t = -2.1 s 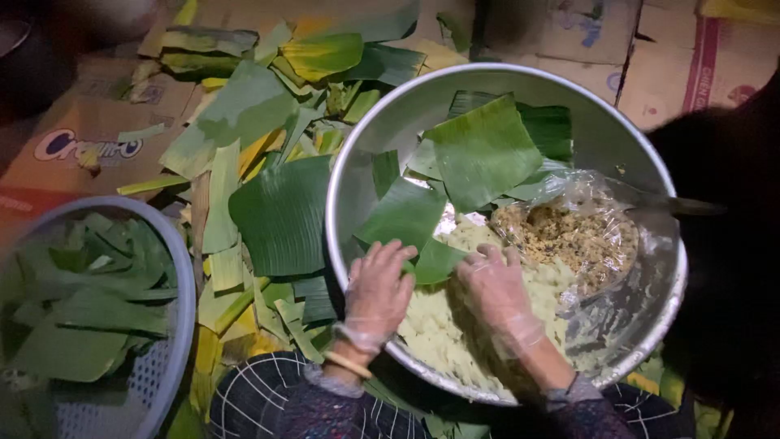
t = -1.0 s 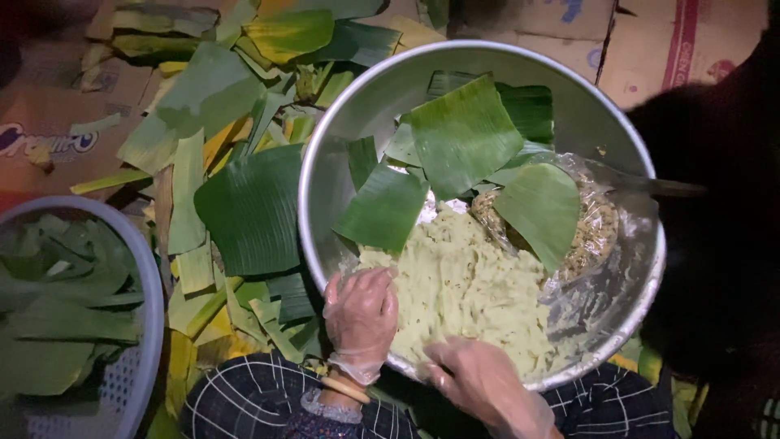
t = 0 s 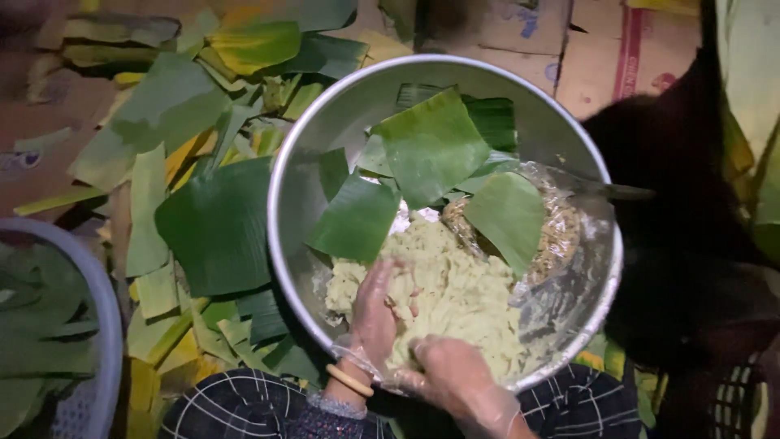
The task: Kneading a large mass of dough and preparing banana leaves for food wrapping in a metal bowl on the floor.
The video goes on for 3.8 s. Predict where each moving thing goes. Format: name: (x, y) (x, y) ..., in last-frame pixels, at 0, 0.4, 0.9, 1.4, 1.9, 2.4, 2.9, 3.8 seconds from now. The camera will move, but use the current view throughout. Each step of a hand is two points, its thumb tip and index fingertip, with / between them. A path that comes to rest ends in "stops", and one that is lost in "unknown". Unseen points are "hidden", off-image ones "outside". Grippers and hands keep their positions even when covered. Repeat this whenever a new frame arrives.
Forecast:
small rounded banana leaf piece: (507, 217) (507, 217) (498, 203) (411, 196) stops
small lump of pale dough: (400, 305) (409, 304) (405, 306) (374, 291) (381, 295) (397, 308) (400, 301) (383, 283)
left hand: (381, 256)/(405, 263) (407, 283)/(428, 266) (415, 279)/(414, 262) (386, 265)/(368, 240) (396, 286)/(394, 261) (389, 271)/(413, 255) (383, 267)/(422, 276) (388, 264)/(387, 255)
right hand: (414, 371)/(422, 372) (416, 343)/(410, 309) (507, 210)/(525, 165) (419, 272)/(414, 273) (408, 361)/(400, 363) (401, 290)/(394, 300) (408, 299)/(396, 299) (479, 244)/(476, 216)

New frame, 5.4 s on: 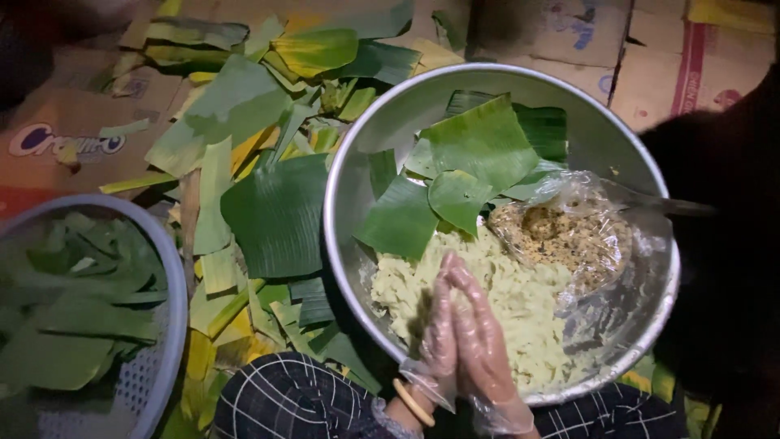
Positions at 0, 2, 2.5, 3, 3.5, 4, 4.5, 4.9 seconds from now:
dark green banana leaf piece: (399, 219) (475, 274) (466, 310) (462, 287) (444, 281) (449, 278) (450, 281) (450, 297)
small lump of pale dough: (458, 304) hidden hidden (448, 301) (441, 309) (427, 294) (441, 297) hidden
left hand: (456, 298)/(451, 273) (401, 337)/(435, 279) (439, 277)/(473, 305) (444, 288)/(441, 271) (434, 281)/(457, 274) (373, 271)/(389, 273) (419, 259)/(414, 268) (429, 263)/(403, 278)
right hand: (473, 305)/(462, 289) (449, 333)/(454, 287) (457, 312)/(450, 306) (513, 309)/(508, 289) (447, 302)/(445, 270) (463, 360)/(441, 302) (503, 305)/(504, 263) (458, 315)/(460, 304)

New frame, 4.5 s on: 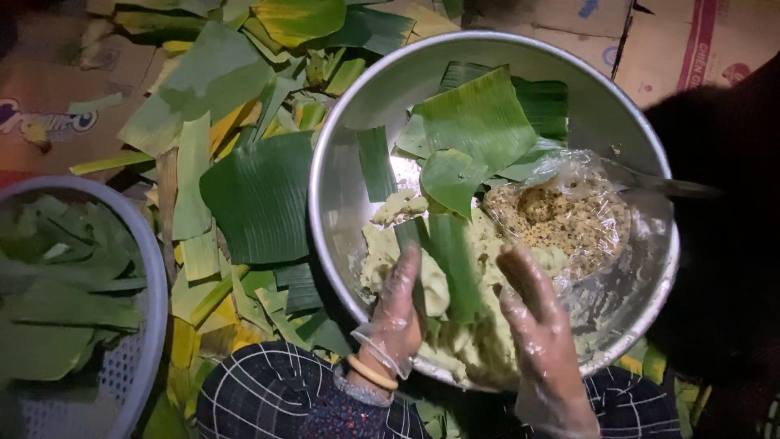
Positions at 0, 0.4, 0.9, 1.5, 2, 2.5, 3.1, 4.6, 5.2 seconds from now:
dark green banana leaf piece: (444, 266) (445, 280) (445, 309) (424, 291) (384, 326) hidden hidden (45, 317) (45, 317)
large light green banana leaf piece: (477, 121) (477, 121) (477, 121) (477, 121) (477, 121) (477, 121) (508, 126) (392, 210) (392, 210)
left hand: (408, 246)/(405, 253) (420, 248)/(394, 263) (444, 281)/(453, 254) (421, 263)/(425, 248) (350, 275)/(376, 282) (107, 229)/(79, 217) (449, 133)/(444, 119) (376, 271)/(362, 242) (373, 268)/(370, 244)
right hand: (497, 294)/(499, 249) (450, 304)/(452, 291) (448, 322)/(424, 288) (434, 313)/(427, 299) (399, 348)/(400, 311) (468, 344)/(477, 306) (472, 343)/(453, 333) (461, 335)/(468, 348) (436, 378)/(454, 372)

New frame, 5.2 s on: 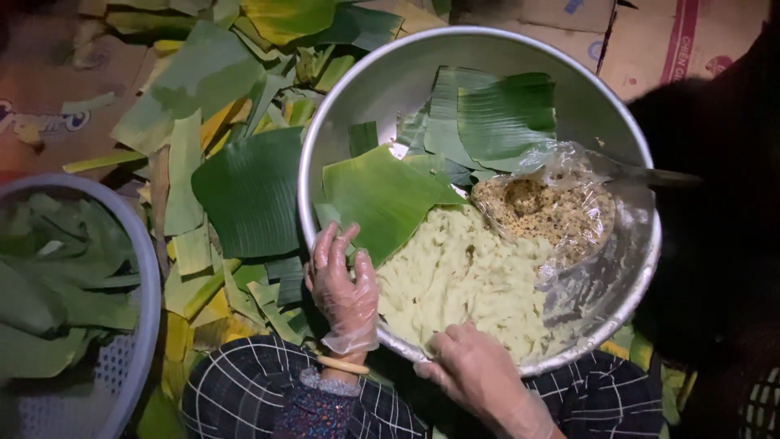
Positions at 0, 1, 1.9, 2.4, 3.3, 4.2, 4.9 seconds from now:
small lump of pale dough: (436, 348) (453, 280) (411, 255) (442, 271) (431, 259) (437, 279) (442, 266)
left hand: (361, 255)/(357, 232) (443, 246)/(457, 237) (422, 232)/(435, 238) (439, 259)/(440, 226) (441, 242)/(433, 229) (436, 251)/(449, 239) (424, 257)/(436, 226)
right hand: (424, 363)/(442, 357) (440, 297)/(453, 271) (452, 297)/(455, 306) (468, 295)/(456, 272) (523, 198)/(522, 191) (452, 287)/(438, 259) (459, 273)/(449, 231)

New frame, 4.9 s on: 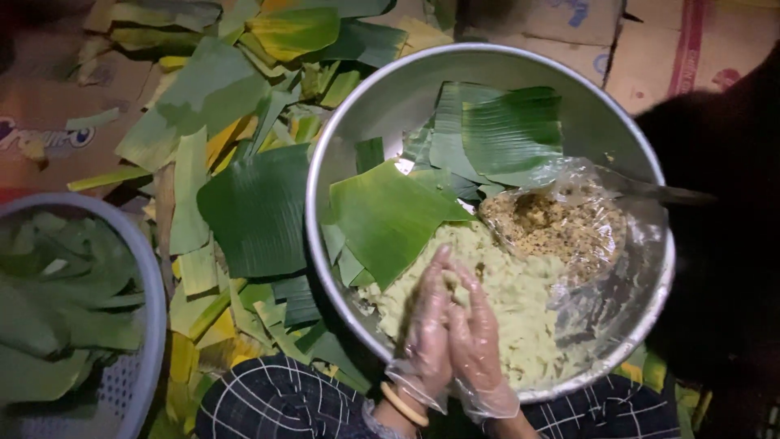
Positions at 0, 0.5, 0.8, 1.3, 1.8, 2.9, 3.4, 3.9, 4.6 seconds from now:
large light green banana leaf piece: (390, 217) (390, 217) (396, 217) (484, 277) (380, 204) (277, 206) stops
glossy squarish banana leaf piece: hidden hidden hidden (441, 272) (441, 272) (441, 272) (463, 255) (397, 257) (340, 247)
small lump of pale dough: (455, 290) (481, 304) (500, 333) (516, 339) (498, 345) stops
left hand: (438, 282)/(448, 249) (437, 277)/(464, 259) (402, 284)/(383, 253) (451, 302)/(430, 285) (319, 173)/(320, 156) (407, 211)/(385, 222) (434, 217)/(438, 200) (333, 233)/(340, 206) (284, 225)/(278, 210)
right hand: (473, 298)/(460, 252) (471, 306)/(475, 275) (488, 324)/(485, 313) (509, 324)/(507, 312) (494, 320)/(497, 317) (493, 310)/(489, 308) (487, 313)/(488, 311) stops

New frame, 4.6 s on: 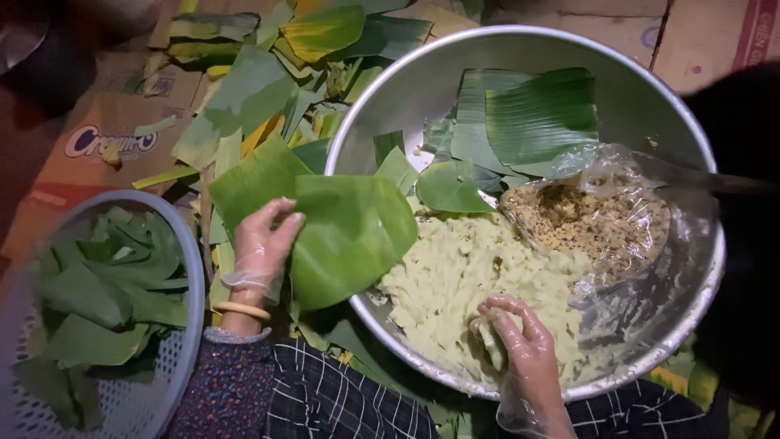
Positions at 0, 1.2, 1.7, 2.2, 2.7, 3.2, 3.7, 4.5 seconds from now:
small rounded banana leaf piece: (451, 188) (451, 188) (451, 188) (451, 188) (462, 184) (395, 241) (387, 231) (401, 274)
glossy squarish banana leaf piece: (351, 238) (267, 206) stops
long narrow banana leaf strip: (396, 172) (376, 196) (410, 170) (432, 147) (501, 231) stops
small lump of pale dough: (495, 338) (494, 340) (485, 343) (484, 343) (491, 339) (503, 326) (395, 265) hidden
left hand: (298, 217)/(295, 203) (430, 174)/(433, 158) (386, 189)/(384, 168) (396, 183)/(401, 157) (446, 191)/(430, 201) (369, 247)/(362, 236) (376, 251)/(384, 260) (381, 265)/(366, 229)
right hand: (488, 309)/(489, 306) (498, 313)/(493, 306) (486, 321)/(475, 313) (484, 321)/(475, 313) (490, 317)/(478, 311) (502, 314)/(498, 292) (399, 252)/(406, 215) (422, 265)/(451, 216)

